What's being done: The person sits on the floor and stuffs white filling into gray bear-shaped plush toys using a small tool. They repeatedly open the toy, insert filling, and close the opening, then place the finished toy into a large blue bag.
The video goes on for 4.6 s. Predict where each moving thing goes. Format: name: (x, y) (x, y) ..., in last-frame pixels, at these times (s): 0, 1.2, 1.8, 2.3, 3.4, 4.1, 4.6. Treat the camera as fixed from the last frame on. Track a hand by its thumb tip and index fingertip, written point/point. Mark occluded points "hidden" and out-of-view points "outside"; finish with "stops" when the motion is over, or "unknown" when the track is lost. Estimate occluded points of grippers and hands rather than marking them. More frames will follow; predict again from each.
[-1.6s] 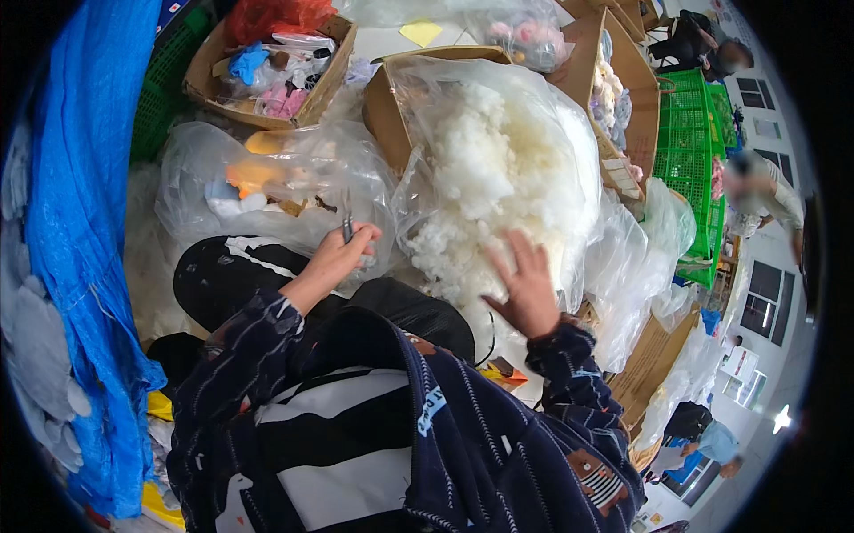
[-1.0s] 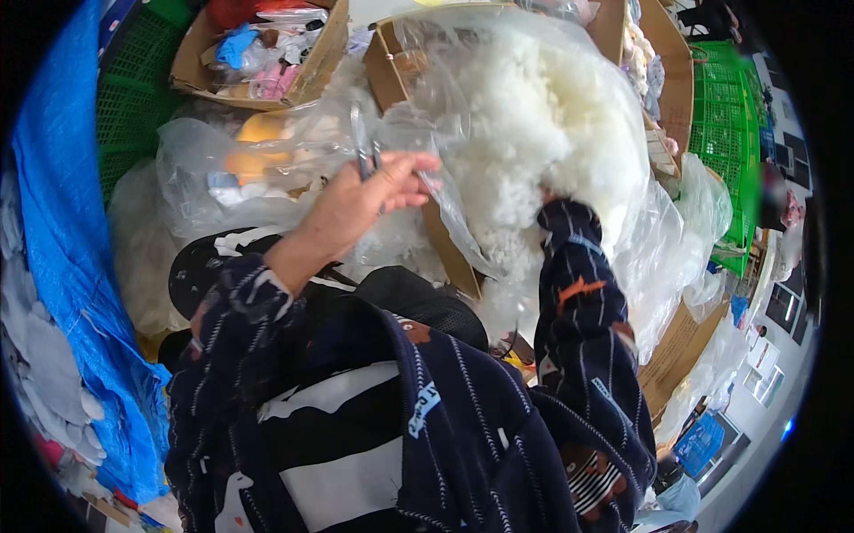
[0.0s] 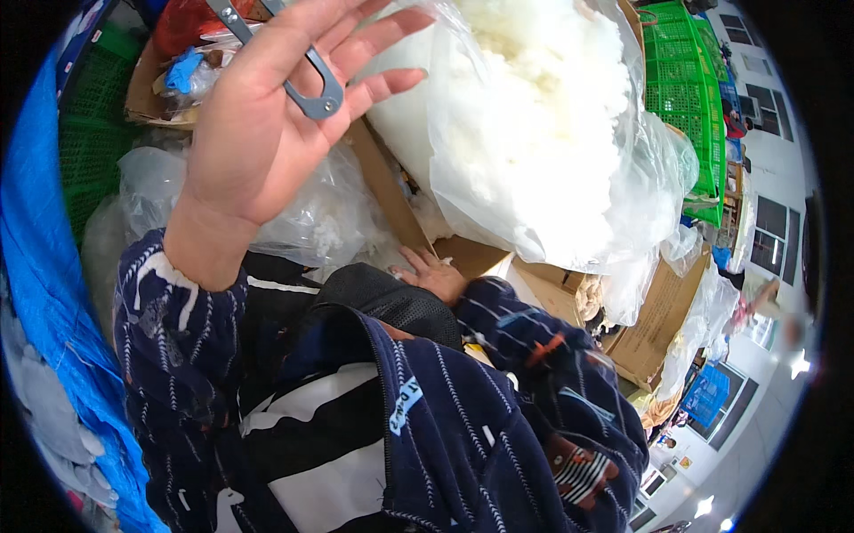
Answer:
gray thread snips: (274, 47) (229, 117) (219, 142) (224, 102) (130, 149) (138, 189) (217, 221)
clear plastic bag of white stuffing: (534, 127) (478, 113) (340, 142) (375, 132) (511, 77) (504, 117) (591, 160)
left hand: outside (250, 78)/(320, 46) (221, 89)/(310, 42) (227, 16)/outside (119, 107)/(156, 58) (147, 164)/(184, 135) (229, 192)/(274, 167)
right hand: (408, 291)/(396, 267) (442, 189)/(441, 186) (382, 255)/(380, 251) (376, 245)/(366, 239) (570, 209)/(584, 181) (418, 205)/(422, 200) (499, 250)/(486, 226)

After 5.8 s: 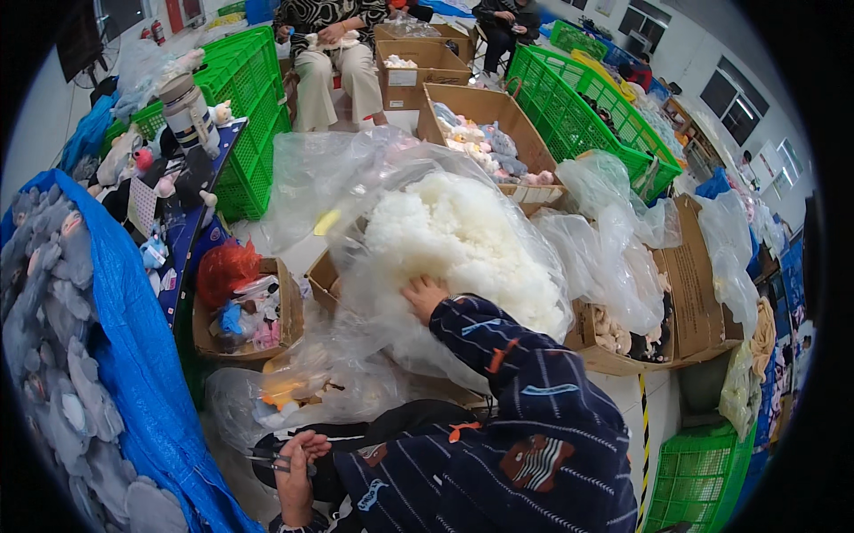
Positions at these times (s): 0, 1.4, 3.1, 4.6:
gray thread snips: (272, 461) outside hidden hidden
clear plastic bag of white stuffing: (447, 260) (396, 297) stops
gray bear plush toy: (153, 510) (153, 510) outside outside
left hand: (295, 445)/(310, 432) outside outside outside
right hand: (405, 309)/(404, 289) outside outside outside

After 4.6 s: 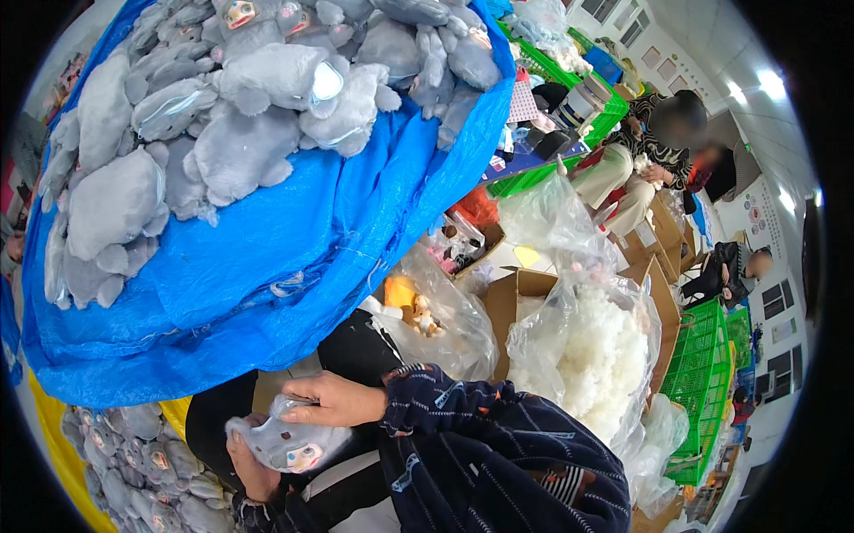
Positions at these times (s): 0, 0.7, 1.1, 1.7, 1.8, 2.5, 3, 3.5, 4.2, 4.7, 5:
gray thread snips: hidden (337, 339) (340, 356) (327, 357) (338, 344) (318, 377) (349, 339) (359, 312) (324, 370) (301, 408) (300, 409)
gray bear plush toy: (294, 437) (300, 422) (293, 422) (297, 429) (300, 429) (305, 424) (307, 423) (304, 428) (299, 427) (297, 435) (298, 434)
left hand: (235, 431)/(251, 422) (299, 440)/(291, 420) (288, 436)/(283, 416) (292, 433)/(279, 403) (283, 427)/(276, 403) (272, 419)/(273, 401) (273, 417)/(275, 399) (270, 418)/(279, 405) (259, 413)/(278, 413) (269, 418)/(281, 407) (271, 418)/(282, 405)
right hand: (290, 421)/(291, 405) (315, 365)/(310, 350) (324, 380)/(323, 371) (302, 372)/(311, 370) (315, 362)/(319, 360) (324, 385)/(314, 363) (340, 345)/(321, 345) (341, 320)/(347, 336) (358, 331)/(367, 348) (315, 415)/(291, 392) (317, 412)/(294, 394)

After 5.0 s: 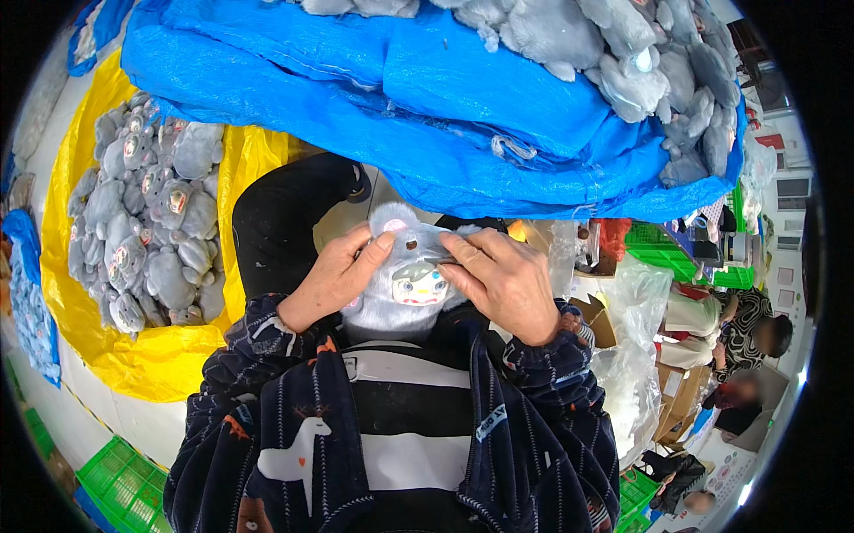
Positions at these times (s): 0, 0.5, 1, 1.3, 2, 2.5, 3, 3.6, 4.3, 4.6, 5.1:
gray thread snips: (438, 257) (434, 253) (431, 257) (520, 240) (473, 268) (396, 268) (394, 274) (392, 289) (414, 264) (408, 255) (404, 273)
gray bear plush toy: (404, 277) (404, 280) (399, 280) (388, 271) (393, 263) (382, 264) (390, 266) (390, 269) (380, 268) stops
left hand: (390, 241)/(399, 239) (395, 243)/(399, 244) (391, 237)/(387, 250) (344, 222)/(365, 225) (348, 270)/(352, 261) (371, 276)/(377, 269) (381, 284)/(388, 279) (384, 285)/(391, 278) (371, 278)/(376, 275) stops
right hand: (449, 273)/(450, 239) (440, 270)/(432, 241) (417, 257)/(426, 243) (502, 240)/(492, 247) (456, 269)/(455, 256) (401, 279)/(405, 245) (400, 282)/(401, 250) (386, 282)/(379, 257) (389, 271)/(389, 247) (385, 267)/(391, 266) (377, 274)/(387, 265)

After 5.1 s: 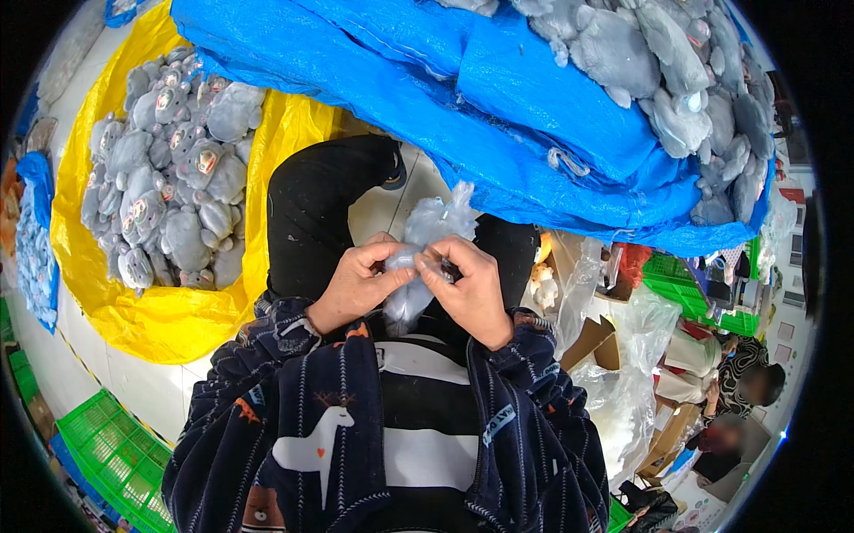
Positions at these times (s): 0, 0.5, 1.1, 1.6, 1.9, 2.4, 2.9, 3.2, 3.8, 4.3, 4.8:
gray thread snips: (447, 268) (443, 268) (462, 266) (476, 264) (511, 253) (505, 242) (429, 272) (442, 251) (601, 91) (561, 150) (508, 221)
gray bear plush toy: (422, 253) (421, 253) (421, 255) (396, 250) (386, 248) (358, 223) (372, 204) (361, 196) (58, 151) hidden hidden
gray bear plush toy: hidden hidden hidden hidden hidden hidden hidden hidden outside outside (366, 202)
left hand: (413, 274)/(418, 259) (411, 271)/(417, 257) (408, 272)/(414, 257) (361, 270)/(367, 243) (369, 273)/(372, 244) (336, 234)/(338, 224) (340, 216)/(346, 209) (332, 211)/(340, 203) (125, 213)/(147, 158) (348, 190)/(357, 174) (405, 237)/(398, 170)
right hand: (420, 264)/(431, 257) (431, 276)/(439, 242) (446, 259)/(440, 249) (445, 270)/(446, 257) (487, 259)/(477, 237) (473, 247)/(464, 257) (405, 272)/(413, 266) (422, 262)/(416, 255) (561, 79)/(559, 76) (550, 18)/(549, 29) (462, 255)/(459, 206)

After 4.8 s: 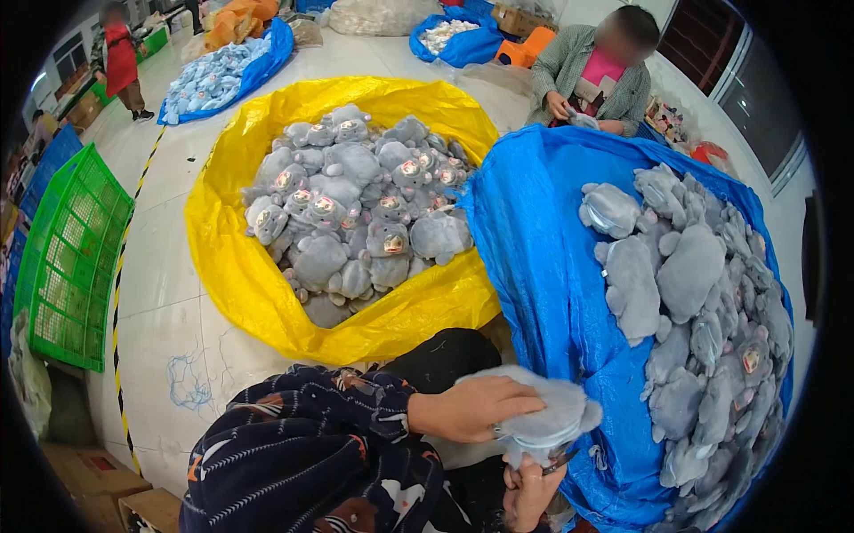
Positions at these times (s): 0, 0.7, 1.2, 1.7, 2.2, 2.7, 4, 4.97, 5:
gray thread snips: (554, 464) (531, 463) (517, 461) (518, 465) (531, 473) (478, 470) (476, 452) (515, 466) (514, 467)
gray bear plush toy: (534, 410) (474, 439) (476, 440) (473, 440) (492, 450) (499, 454) (447, 463) (481, 442) (480, 443)
left hand: (505, 434)/(541, 403) (472, 418)/(482, 411) (469, 395)/(480, 398) (465, 396)/(467, 399) (464, 458)/(486, 416) (458, 458)/(482, 441) (409, 466)/(428, 465) (443, 438)/(462, 420) (442, 436)/(457, 421)
right hand: (518, 464)/(535, 439) (503, 448)/(512, 438) (504, 449)/(504, 444) (498, 457)/(497, 452) (517, 463)/(517, 456) (469, 474)/(486, 458) (467, 452)/(463, 452) (492, 460)/(500, 448) (491, 459)/(501, 448)

